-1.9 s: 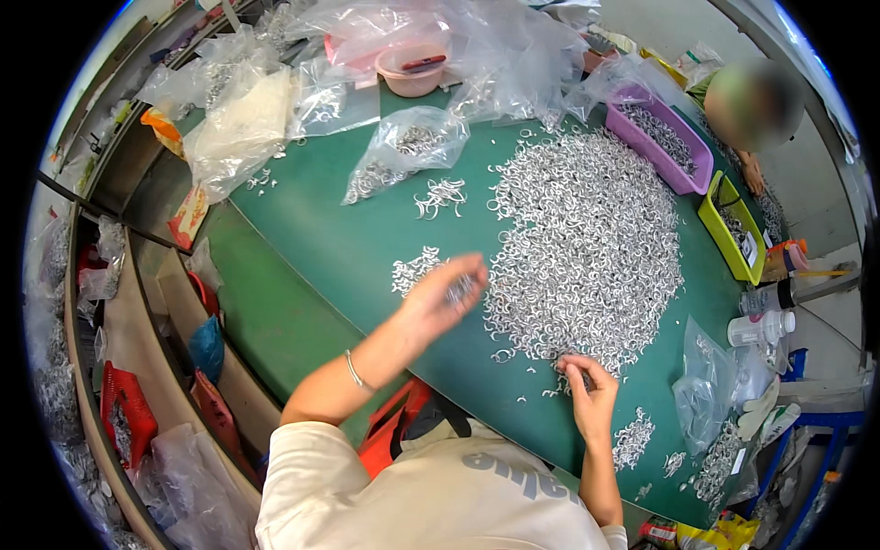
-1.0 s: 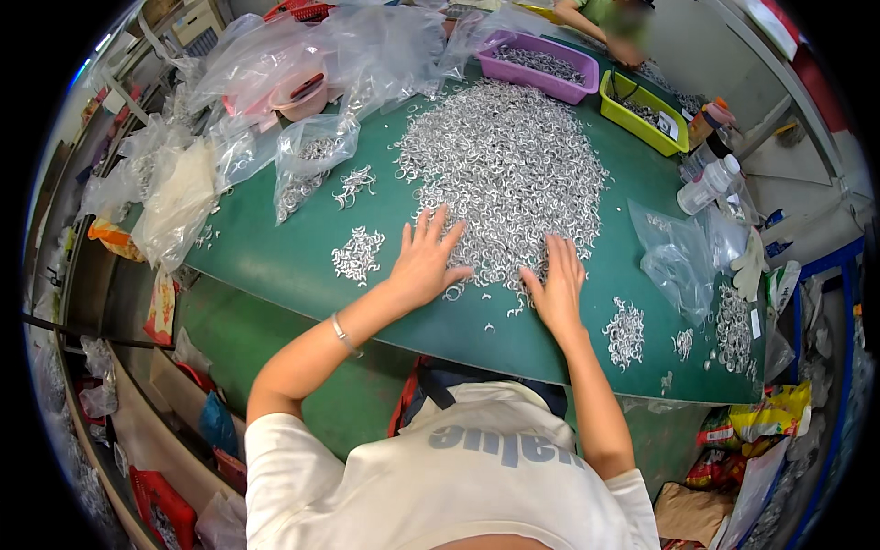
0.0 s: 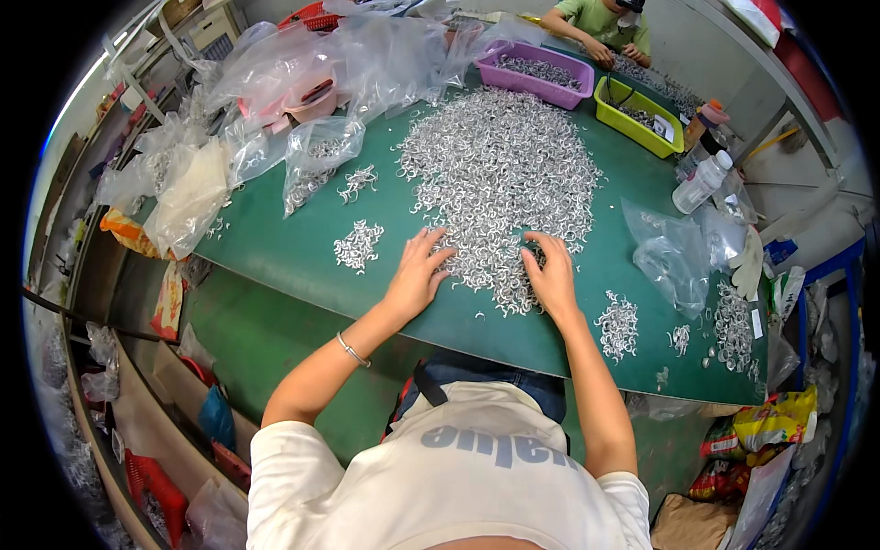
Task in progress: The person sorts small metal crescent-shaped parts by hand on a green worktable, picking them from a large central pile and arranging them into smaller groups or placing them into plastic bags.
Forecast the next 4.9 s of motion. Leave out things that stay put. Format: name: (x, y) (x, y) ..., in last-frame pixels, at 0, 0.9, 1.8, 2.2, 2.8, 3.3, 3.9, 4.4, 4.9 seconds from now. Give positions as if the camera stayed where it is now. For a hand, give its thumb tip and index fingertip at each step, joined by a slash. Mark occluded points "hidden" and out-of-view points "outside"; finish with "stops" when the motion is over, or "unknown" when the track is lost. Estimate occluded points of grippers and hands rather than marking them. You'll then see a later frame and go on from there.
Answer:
left hand: (444, 276)/(451, 251) (396, 425)/(397, 410) (401, 433)/(397, 418) (407, 401)/(401, 393) (355, 391)/(351, 390) (435, 293)/(437, 276) (440, 275)/(458, 282) (425, 271)/(422, 260) (413, 269)/(407, 260)
right hand: (526, 255)/(528, 241) (441, 284)/(430, 268) (562, 437)/(561, 438) (534, 418)/(534, 421) (549, 406)/(554, 407) (471, 271)/(471, 256) (458, 279)/(455, 270) (470, 283)/(472, 249) (462, 268)/(455, 240)

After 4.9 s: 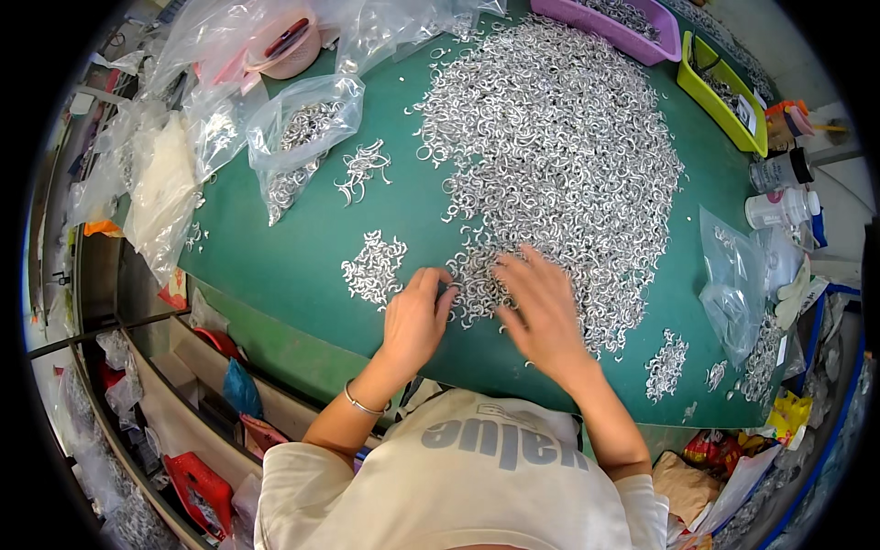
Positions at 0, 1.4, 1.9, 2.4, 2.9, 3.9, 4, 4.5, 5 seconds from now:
left hand: (450, 291)/(442, 279) (516, 325)/(547, 284) (490, 265)/(506, 245) (508, 291)/(527, 280) (541, 344)/(552, 333) (530, 326)/(550, 312) (517, 314)/(539, 302) (528, 264)/(526, 255) (529, 266)/(533, 258)
right hand: (516, 302)/(510, 269) (528, 328)/(560, 281) (582, 321)/(585, 301) (639, 307)/(641, 299) (609, 321)/(604, 307) (581, 296)/(587, 271) (587, 306)/(593, 284) (617, 299)/(619, 287) (601, 291)/(603, 278)

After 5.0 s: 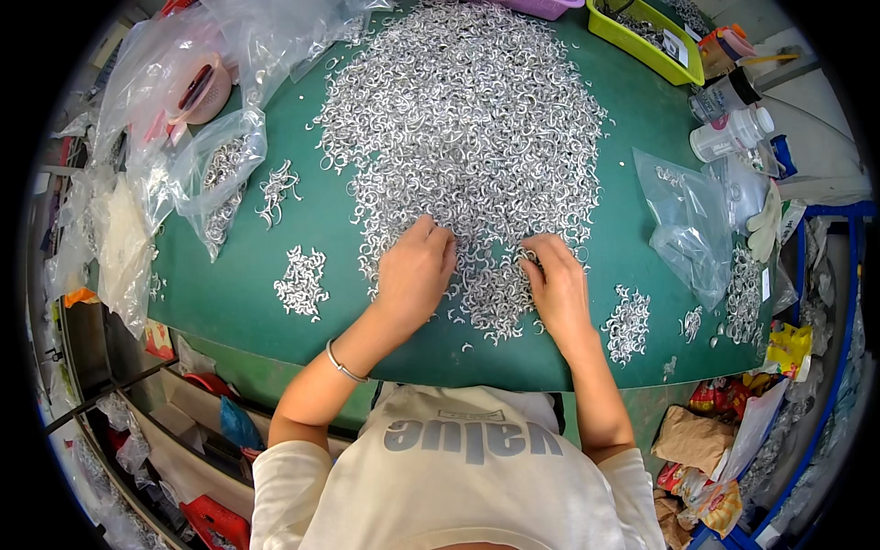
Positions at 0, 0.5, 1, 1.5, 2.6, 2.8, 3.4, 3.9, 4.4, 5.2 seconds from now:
left hand: (448, 249)/(450, 241) (481, 260)/(487, 249) (466, 254)/(473, 254) (468, 264)/(475, 259) (450, 233)/(452, 215) (442, 224)/(440, 211) (436, 237)/(448, 212) (438, 278)/(472, 239) (429, 283)/(465, 243) (439, 300)/(461, 285)
right hand: (531, 259)/(530, 245) (553, 261)/(551, 251) (499, 225)/(518, 184) (502, 305)/(502, 272) (681, 359)/(682, 359) (683, 350)/(685, 351) (690, 330)/(696, 323) (477, 264)/(498, 218) (486, 289)/(503, 236) (502, 242)/(500, 228)

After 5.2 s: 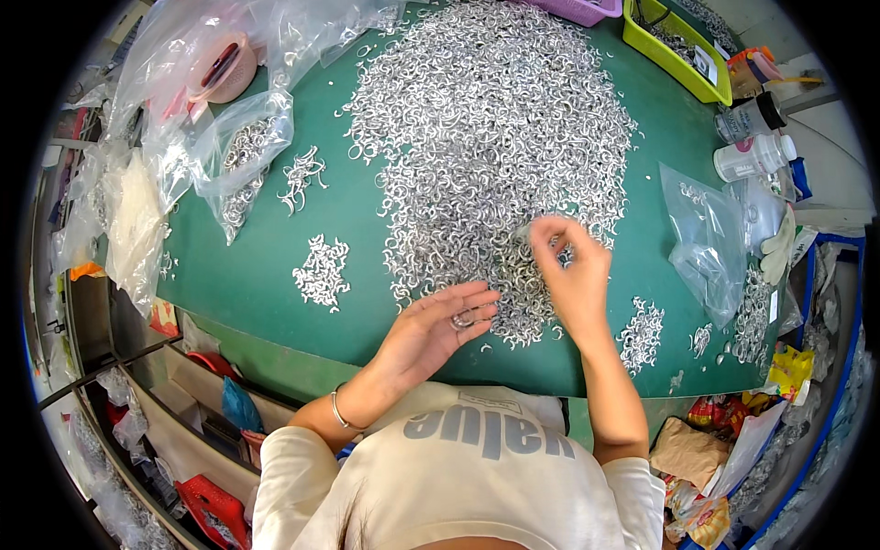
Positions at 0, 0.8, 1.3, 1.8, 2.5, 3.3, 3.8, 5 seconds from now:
bunch of silver metal rings: (463, 320) (493, 334) (473, 334) (457, 343) (452, 334) (446, 323) hidden (458, 317)
long curved silver metal piece: hidden hidden hidden hidden (489, 301) (547, 290) (687, 339) hidden
left hand: (466, 299)/(487, 285) (493, 312)/(516, 316) (477, 307)/(500, 305) (472, 314)/(492, 315) (472, 306)/(482, 295) (456, 289)/(475, 289) (454, 292)/(472, 293) (442, 293)/(474, 288)
right hand: (532, 247)/(532, 233) (527, 311)/(526, 293) (533, 274)/(536, 267) (488, 253)/(491, 249) (504, 299)/(499, 285) (558, 301)/(561, 286) (686, 347)/(691, 348) (703, 344)/(708, 331)

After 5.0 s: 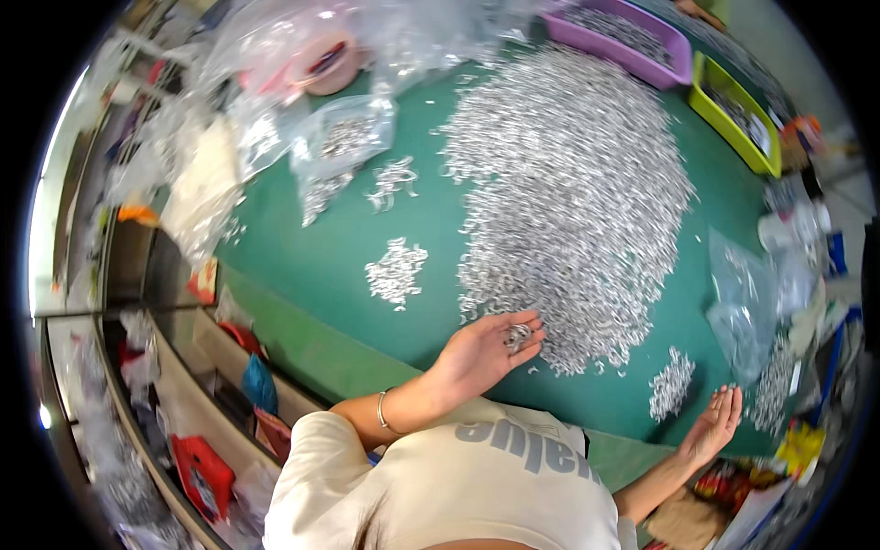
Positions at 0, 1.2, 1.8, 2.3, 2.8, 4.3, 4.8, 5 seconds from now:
bunch of silver metal rings: (517, 337) (339, 146) hidden hidden hidden hidden hidden hidden
small shiny metal part: hidden (602, 352) (567, 367) hidden hidden hidden hidden hidden
left hand: (508, 312)/(536, 313) (333, 144)/(338, 145) (519, 356)/(540, 326) (518, 390)/(538, 385) (558, 404)/(572, 401) outside outside unknown
right hand: (728, 398)/(734, 387) (610, 353)/(611, 341) (567, 375)/(583, 349) (530, 401)/(559, 371) (564, 410)/(578, 394) outside unknown

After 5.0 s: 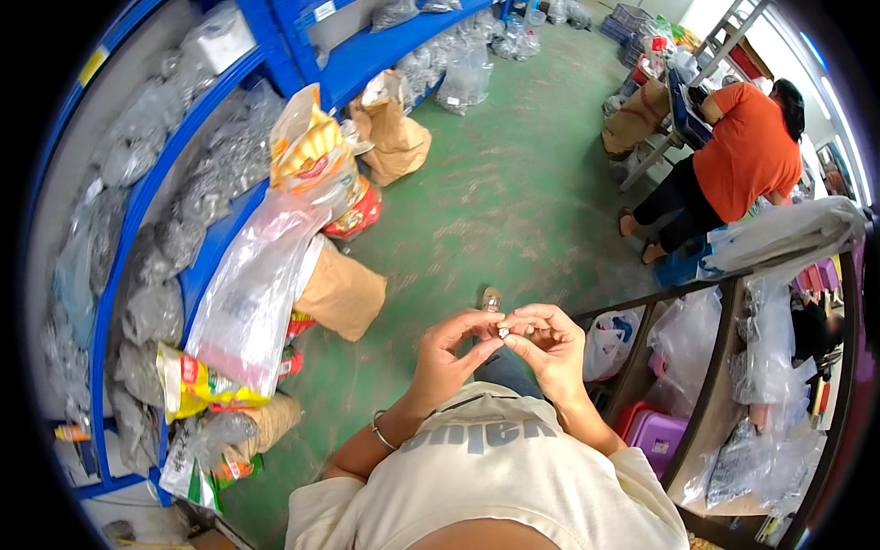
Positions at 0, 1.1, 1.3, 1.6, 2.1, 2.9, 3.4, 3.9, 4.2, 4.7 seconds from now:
small shiny metal part: (503, 331) (543, 31) (552, 20) (571, 8) outside outside outside hidden hidden hidden
left hand: (497, 341)/(500, 315) (539, 34)/(541, 33) (550, 22)/(552, 22) (567, 10)/(566, 9) outside/(574, 2) outside outside outside outside outside
right hand: (508, 340)/(517, 308) (545, 32)/(546, 25) (554, 20)/(556, 15) (574, 7)/(574, 6) outside outside outside outside (580, 6)/(579, 10) (584, 17)/(583, 20)

